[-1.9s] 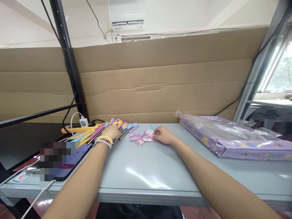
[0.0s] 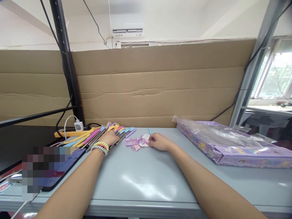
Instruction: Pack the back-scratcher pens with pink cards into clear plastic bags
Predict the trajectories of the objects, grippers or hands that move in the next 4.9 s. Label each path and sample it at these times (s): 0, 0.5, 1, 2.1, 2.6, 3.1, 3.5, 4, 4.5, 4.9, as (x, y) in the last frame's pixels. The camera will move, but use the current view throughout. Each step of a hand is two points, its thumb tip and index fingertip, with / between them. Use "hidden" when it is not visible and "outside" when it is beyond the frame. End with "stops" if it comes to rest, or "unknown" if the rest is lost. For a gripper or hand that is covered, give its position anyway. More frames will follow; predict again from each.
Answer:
pink pen handle sleeve: (91, 136) (91, 136) (91, 136) (91, 136) (91, 136) (101, 133) (108, 131) (118, 129) (127, 133) (128, 133)
left hand: (118, 139)/(115, 138) (114, 135)/(111, 134) (116, 135)/(115, 135) (117, 131)/(113, 133) (143, 137)/(140, 138) (103, 130)/(98, 129) (98, 134)/(95, 133) (119, 129)/(121, 128) (129, 134)/(131, 133) (130, 134)/(133, 133)
right hand: (150, 144)/(150, 143) (150, 144)/(150, 143) (150, 144)/(150, 143) (149, 144)/(150, 143) (144, 131)/(140, 140) (151, 122)/(147, 129) (148, 125)/(146, 132) (149, 125)/(145, 131) (151, 123)/(144, 130) (153, 122)/(146, 129)

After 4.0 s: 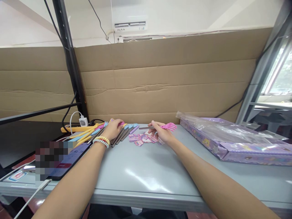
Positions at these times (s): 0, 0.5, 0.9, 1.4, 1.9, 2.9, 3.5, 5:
pink claw back-scratcher with telescopic metal shaft: (159, 127) (158, 127) (159, 126) (158, 126) (157, 128) (156, 127) (150, 127) (146, 131)
pink pen handle sleeve: (121, 124) (130, 129) (131, 128) (131, 127) (132, 130) hidden hidden hidden
left hand: (122, 124)/(124, 123) (132, 130)/(134, 129) (133, 129)/(136, 129) (133, 127)/(135, 127) (138, 132)/(131, 135) (140, 132)/(136, 136) (132, 132)/(126, 136) (127, 133)/(124, 134)
right hand: (151, 121)/(148, 127) (154, 119)/(147, 126) (156, 118)/(148, 125) (154, 119)/(150, 132) (152, 122)/(151, 134) (151, 123)/(151, 132) (155, 122)/(156, 125) (150, 133)/(150, 138)

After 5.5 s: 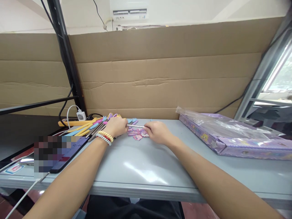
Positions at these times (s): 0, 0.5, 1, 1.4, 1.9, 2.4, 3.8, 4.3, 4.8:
pink claw back-scratcher with telescopic metal shaft: (144, 127) (142, 129) (143, 129) (144, 129) (144, 128) (145, 130) (159, 106) (164, 109) (145, 114)
pink pen handle sleeve: hidden (120, 123) (130, 125) (132, 125) (129, 125) hidden (94, 113) (86, 113) (106, 120)
left hand: (127, 127)/(125, 128) (115, 123)/(113, 123) (127, 124)/(123, 124) (129, 126)/(127, 126) (125, 124)/(122, 125) (139, 130)/(136, 130) (107, 111)/(109, 113) (102, 109)/(102, 116) (136, 114)/(126, 123)

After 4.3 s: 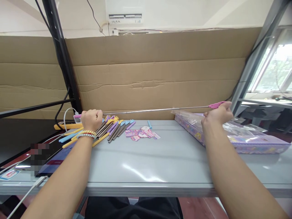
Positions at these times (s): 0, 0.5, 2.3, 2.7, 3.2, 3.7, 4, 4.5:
pink claw back-scratcher with telescopic metal shaft: (160, 109) (142, 116) (147, 112) (143, 123) (142, 126) (147, 117) (157, 123) (158, 120)
pink pen handle sleeve: (83, 116) (104, 122) (95, 121) (106, 121) (119, 121) (131, 121) (136, 124) (144, 128)
left hand: (99, 111)/(99, 118) (133, 115)/(124, 124) (121, 111)/(114, 122) (140, 120)/(132, 131) (139, 122)/(131, 131) (135, 121)/(127, 128) (139, 124)/(136, 131) (132, 134)/(130, 132)
right hand: (233, 103)/(218, 105) (160, 106)/(158, 115) unknown

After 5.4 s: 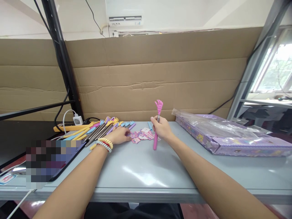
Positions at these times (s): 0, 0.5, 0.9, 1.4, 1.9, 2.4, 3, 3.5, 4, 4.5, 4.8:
pink claw back-scratcher with telescopic metal shaft: (158, 120) (176, 116) (167, 117) (163, 121) (163, 121) (162, 122) (157, 126) stops
pink pen handle sleeve: (156, 140) (170, 132) (165, 131) (161, 145) (160, 144) (158, 145) (157, 147) (156, 147) (155, 145) stops
clear plastic bag: hidden (176, 112) (159, 118) (144, 128) (138, 128) (141, 127) (127, 118) (122, 115) (119, 115) (122, 116) (122, 115)
left hand: (132, 138)/(130, 136) (132, 138)/(131, 136) (132, 137)/(131, 136) (140, 141)/(138, 121) (127, 121)/(129, 121) (136, 123)/(139, 132) (126, 116)/(119, 102) (119, 114)/(121, 118) (116, 114)/(116, 119) (137, 124)/(137, 127) (133, 119)/(132, 123)
right hand: (152, 119)/(154, 124) (170, 119)/(173, 110) (162, 123)/(155, 120) (161, 132)/(159, 134) (161, 129)/(152, 132) (158, 131)/(142, 129) (154, 135)/(143, 137) (152, 134)/(144, 136) (151, 131)/(142, 131) (150, 131)/(139, 130) (146, 127)/(141, 130)

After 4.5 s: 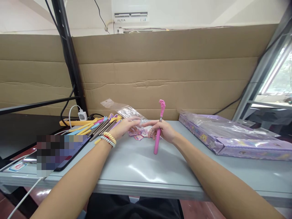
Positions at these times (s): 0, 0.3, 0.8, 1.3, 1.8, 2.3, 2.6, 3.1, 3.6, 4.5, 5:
pink claw back-scratcher with telescopic metal shaft: (160, 122) (158, 123) (153, 130) (148, 126) (147, 129) (147, 128) (148, 127) (147, 126) (148, 127) (136, 117) (134, 117)
pink pen handle sleeve: (157, 142) (156, 142) (170, 147) hidden hidden hidden hidden hidden hidden (145, 122) (145, 123)
clear plastic bag: (126, 113) (125, 112) (121, 111) (120, 110) (119, 109) (122, 109) (120, 109) (122, 110) (129, 112) (119, 109) (121, 111)
left hand: (141, 121)/(140, 124) (136, 116)/(135, 120) (135, 115)/(132, 120) (134, 114)/(130, 119) (131, 112)/(129, 116) (134, 113)/(131, 118) (133, 114)/(130, 118) (135, 114)/(133, 118) (140, 119)/(139, 123) (129, 111)/(128, 114) (135, 115)/(134, 118)
right hand: (153, 128)/(143, 127) (150, 124)/(144, 127) (144, 130)/(147, 136) (146, 125)/(153, 134) (145, 128)/(155, 135) (145, 127)/(153, 135) (146, 126)/(152, 134) (146, 127)/(154, 134) (146, 127)/(154, 135) (147, 124)/(153, 133) (147, 124)/(153, 133)

